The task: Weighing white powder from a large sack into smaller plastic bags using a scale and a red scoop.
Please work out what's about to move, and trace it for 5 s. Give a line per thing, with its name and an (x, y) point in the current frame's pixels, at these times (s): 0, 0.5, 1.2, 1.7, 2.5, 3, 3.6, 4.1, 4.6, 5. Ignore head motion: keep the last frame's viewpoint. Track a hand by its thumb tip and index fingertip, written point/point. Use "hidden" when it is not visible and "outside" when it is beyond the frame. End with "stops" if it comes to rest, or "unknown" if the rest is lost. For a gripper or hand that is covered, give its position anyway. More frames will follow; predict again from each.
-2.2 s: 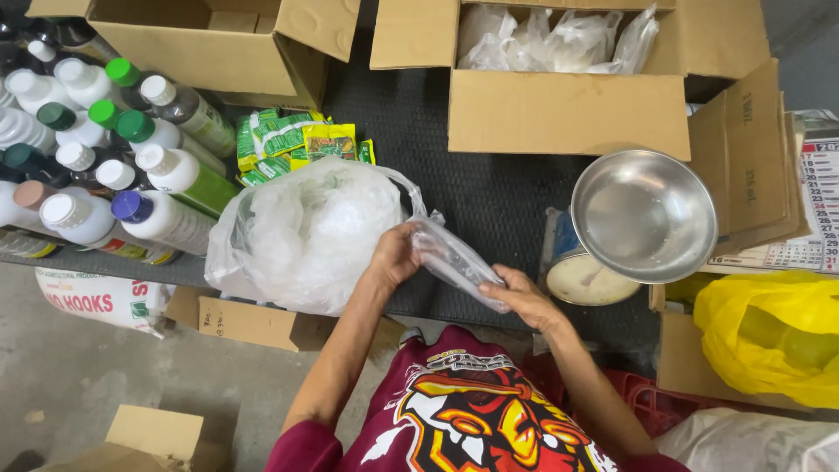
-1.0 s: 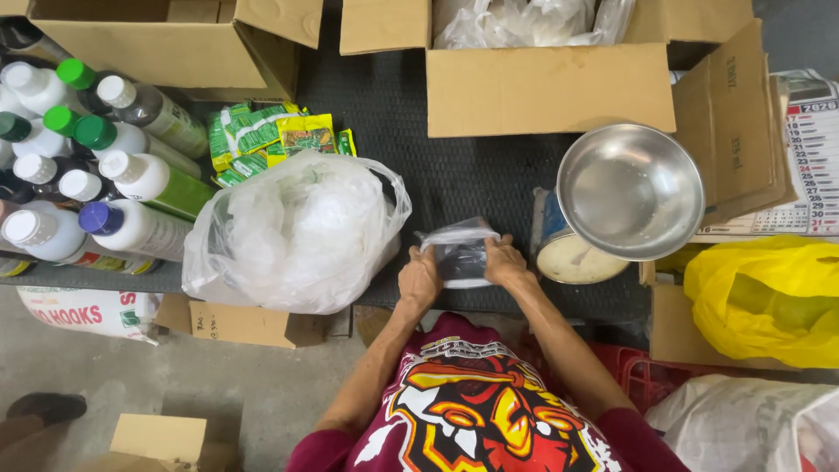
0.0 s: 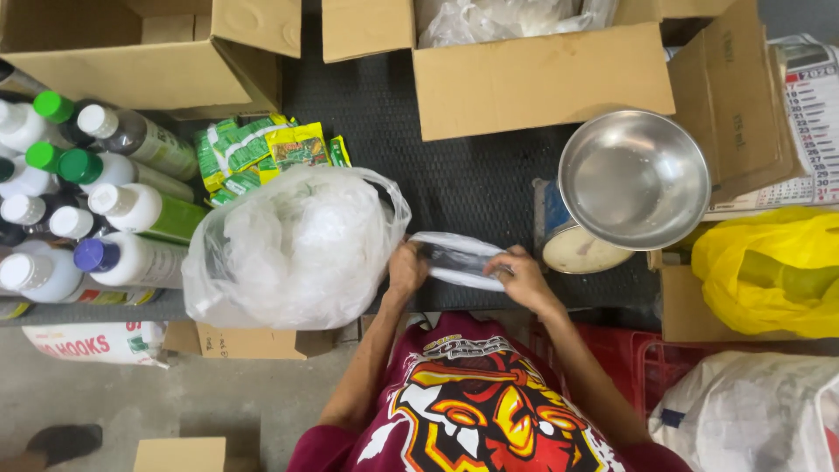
small clear plastic bag: (459, 260) (464, 266) (689, 194) (678, 183) (661, 193) (659, 184) (629, 188) (658, 187) (704, 220) (704, 220)
left hand: (417, 257)/(424, 245) (424, 264)/(421, 261) (625, 195)/(667, 160) (630, 179)/(661, 139) (622, 190)/(647, 186) (625, 170)/(626, 169) (581, 208)/(574, 213) (621, 182)/(617, 179) (762, 247)/(781, 248) outside
right hand: (492, 276)/(487, 268) (497, 284)/(496, 253) (718, 208)/(736, 152) (689, 201)/(738, 143) (674, 221)/(672, 202) (646, 251)/(632, 242) (661, 201)/(638, 184) (655, 224)/(638, 215) (794, 283)/(799, 265) outside

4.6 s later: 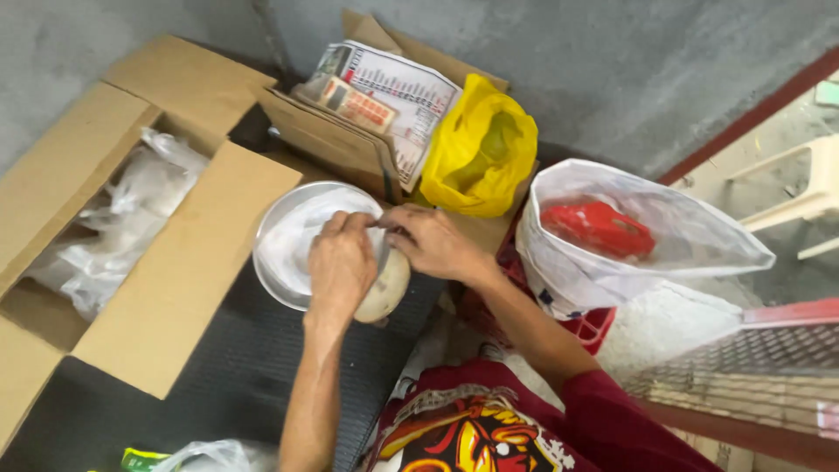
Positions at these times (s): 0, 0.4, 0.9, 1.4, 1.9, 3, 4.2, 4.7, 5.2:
red plastic scoop: (598, 228) (598, 228) (598, 228) (582, 247) (609, 229) (610, 269) (590, 250) (625, 236) (582, 227)
large white sack: (623, 239) (623, 239) (646, 253) (648, 256) (637, 243) (648, 251) (661, 251) (663, 253) (655, 247)
left hand: (359, 235)/(369, 223) (518, 224)/(512, 201) (547, 230)/(536, 203) (598, 324)/(604, 269) (598, 266)/(609, 268) (570, 326)/(573, 318) (556, 259)/(548, 223) (560, 260)/(561, 231) (553, 241)/(527, 221)
right hand: (389, 237)/(382, 224) (602, 271)/(602, 242) (598, 265)/(603, 259) (596, 261)/(616, 244) (616, 242)/(630, 214) (644, 275)/(630, 260) (598, 268)/(609, 256) (638, 244)/(632, 238) (591, 239)/(594, 219)

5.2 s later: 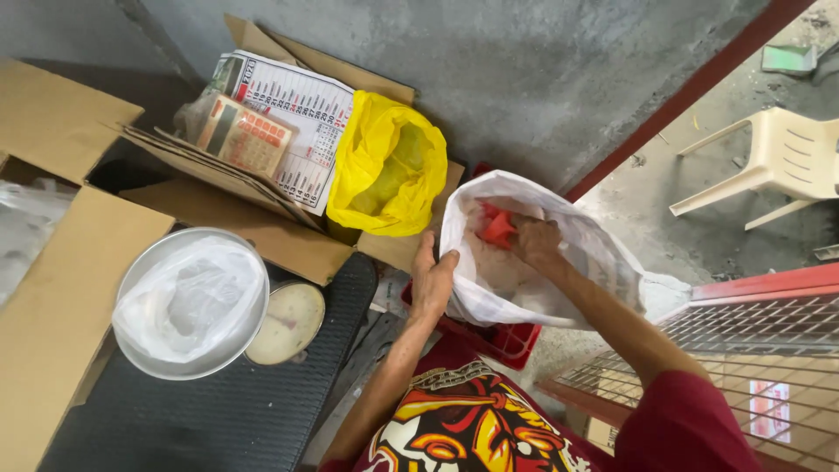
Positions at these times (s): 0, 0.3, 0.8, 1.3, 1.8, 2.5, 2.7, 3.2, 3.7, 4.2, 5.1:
small clear plastic bag: (190, 300) (190, 300) (190, 300) (190, 300) (190, 300) (190, 300) (190, 300) (188, 314) (208, 291) (217, 291) (218, 297)
red plastic scoop: (498, 227) (493, 225) (503, 232) (482, 223) (503, 198) (490, 220) (436, 235) (237, 290) (174, 292) (143, 305) (185, 297)
large white sack: (548, 252) (548, 248) (529, 243) (513, 245) (520, 234) (463, 288) stops
left hand: (454, 252)/(431, 230) (458, 246)/(436, 222) (433, 223)/(429, 193) (430, 214)/(418, 184) (442, 205)/(422, 180) (399, 239)/(382, 215) (312, 278)/(290, 252) (128, 359)/(71, 359) (124, 326)/(120, 326) (130, 326)/(122, 324) (135, 339)/(141, 327)
right hand: (507, 239)/(510, 219) (501, 241)/(505, 222) (523, 255)/(532, 244) (501, 244)/(511, 225) (528, 225)/(546, 219) (519, 261)/(533, 251) (472, 270)/(490, 257) (283, 298)/(290, 274) (203, 278)/(172, 276) (137, 301)/(149, 297) (216, 285)/(182, 262)

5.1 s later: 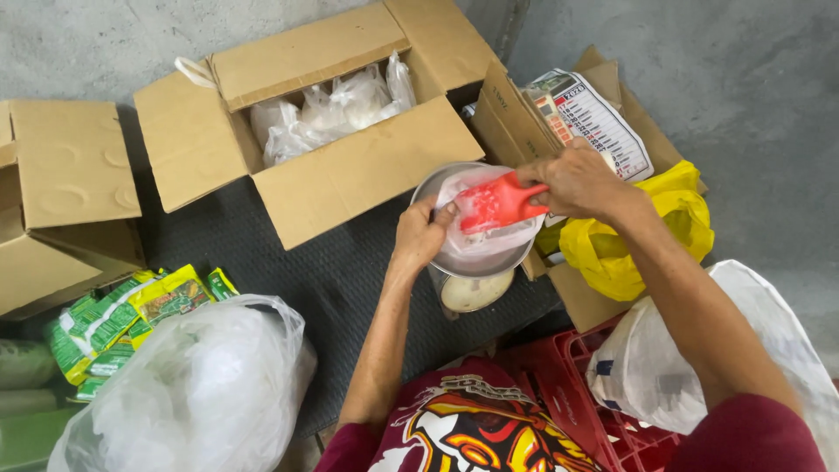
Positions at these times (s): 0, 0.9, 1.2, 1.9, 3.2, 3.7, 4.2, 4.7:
small clear plastic bag: (481, 220) (491, 213) (492, 212) (468, 206) (474, 217) (476, 210) stops
red plastic scoop: (501, 203) (516, 191) (511, 178) (511, 196) (523, 184) (532, 181) (537, 183) (549, 201)
left hand: (452, 206)/(450, 202) (476, 209)/(479, 196) (460, 213)/(470, 208) (430, 204)/(430, 192) (446, 202)/(454, 200) (442, 200)/(442, 186) (442, 189)/(444, 187) (442, 190)/(436, 176)
right hand: (530, 211)/(520, 180) (533, 192)/(524, 169) (531, 166)/(519, 155) (542, 197)/(525, 170) (544, 181)/(551, 165) (547, 158)/(554, 165) (554, 164)/(562, 155) (565, 194)/(572, 180)

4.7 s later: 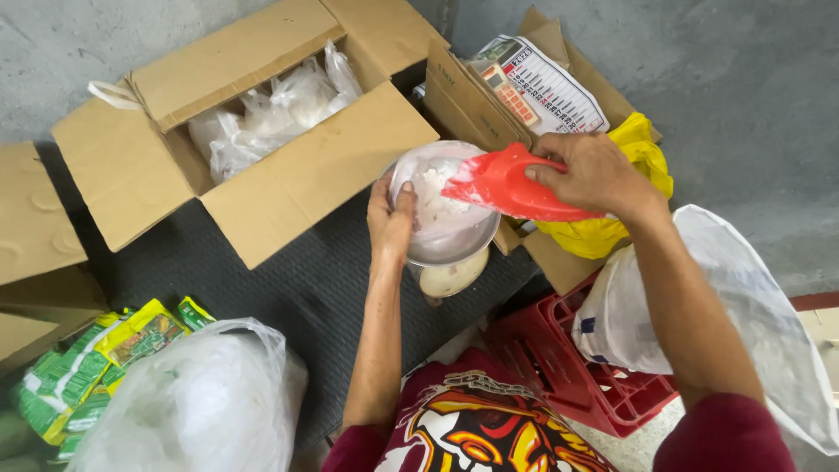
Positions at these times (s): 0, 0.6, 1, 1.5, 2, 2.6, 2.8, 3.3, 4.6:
red plastic scoop: (516, 184) (523, 203) (665, 249) (739, 346) (708, 304) (702, 319) (702, 343) (680, 332) (687, 311)
large white sack: (695, 315) (695, 315) (695, 315) (710, 332) (729, 334) (731, 330) (737, 331) (739, 326) (758, 323)
left hand: (407, 185)/(400, 171) (453, 208)/(452, 195) (588, 247)/(592, 234) (663, 334)/(677, 324) (634, 352)/(647, 344) (632, 348)/(644, 342) (633, 348)/(645, 341) (644, 339)/(648, 331) (637, 304)/(652, 270)
right hand: (532, 175)/(538, 159) (544, 226)/(564, 217) (685, 285)/(709, 290) (759, 364)/(782, 359) (721, 314)/(715, 306) (721, 329)/(712, 325) (722, 337)/(719, 339) (703, 347)/(700, 333) (712, 331)/(721, 318)

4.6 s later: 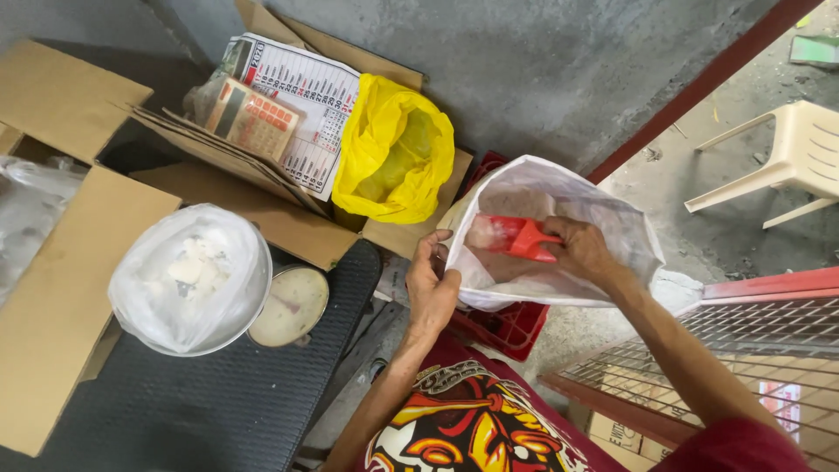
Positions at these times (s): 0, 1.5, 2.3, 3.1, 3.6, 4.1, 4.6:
small clear plastic bag: (187, 277) (187, 277) (187, 277) (187, 277) (196, 283) (216, 282) (207, 285)
red plastic scoop: (516, 237) (528, 219) (520, 202) (329, 230) (220, 268) (151, 297) (139, 324)
large white sack: (551, 236) (546, 223) (501, 238) (450, 310) stops
left hand: (452, 272)/(448, 234) (457, 228)/(442, 196) (443, 219)/(427, 199) (285, 310)/(274, 296) (164, 313)/(121, 317) (147, 308)/(158, 296) (139, 307)/(143, 294)
right hand: (542, 245)/(543, 230) (557, 235)/(572, 229) (562, 224)/(572, 214) (377, 234)/(384, 223) (258, 254)/(251, 234) (148, 265)/(138, 276) (128, 309)/(134, 305)

